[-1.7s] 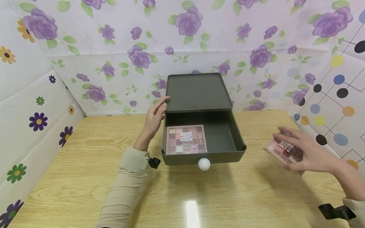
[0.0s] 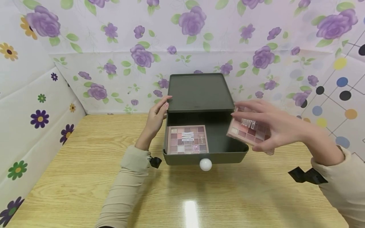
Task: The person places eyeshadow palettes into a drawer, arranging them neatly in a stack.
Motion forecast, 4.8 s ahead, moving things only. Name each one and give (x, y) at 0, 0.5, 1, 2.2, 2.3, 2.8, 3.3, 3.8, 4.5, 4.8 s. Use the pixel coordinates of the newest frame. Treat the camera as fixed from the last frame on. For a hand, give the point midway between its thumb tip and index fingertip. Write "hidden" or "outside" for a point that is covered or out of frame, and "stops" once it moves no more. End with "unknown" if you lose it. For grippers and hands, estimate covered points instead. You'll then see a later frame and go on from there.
pink eyeshadow palette with BACK lettering: (251, 131) (232, 130) (214, 131) (195, 135) (195, 135) (195, 136) (187, 137) stops
right hand: (239, 132) (221, 132) (202, 134) (189, 139) (194, 137) (204, 136) (197, 137) (199, 132) (208, 138) (203, 142)

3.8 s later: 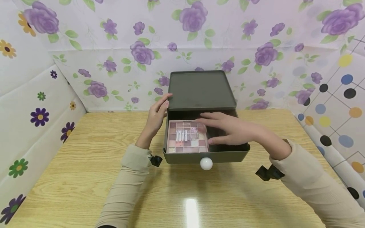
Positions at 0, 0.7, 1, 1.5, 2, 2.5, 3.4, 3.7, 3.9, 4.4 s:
pink eyeshadow palette with BACK lettering: (188, 136) (188, 136) (188, 136) (188, 136) (188, 136) (188, 136) (188, 132) (188, 129) (188, 125) (187, 119)
dark green drawer with white knob: (205, 140) (205, 140) (205, 140) (205, 140) (205, 140) (206, 140) (206, 136) (205, 133) (205, 129) (204, 123)
right hand: (200, 131) (209, 137) (204, 141) (208, 147) (209, 162) (201, 165) (202, 157) (201, 153) (201, 149) (199, 142)

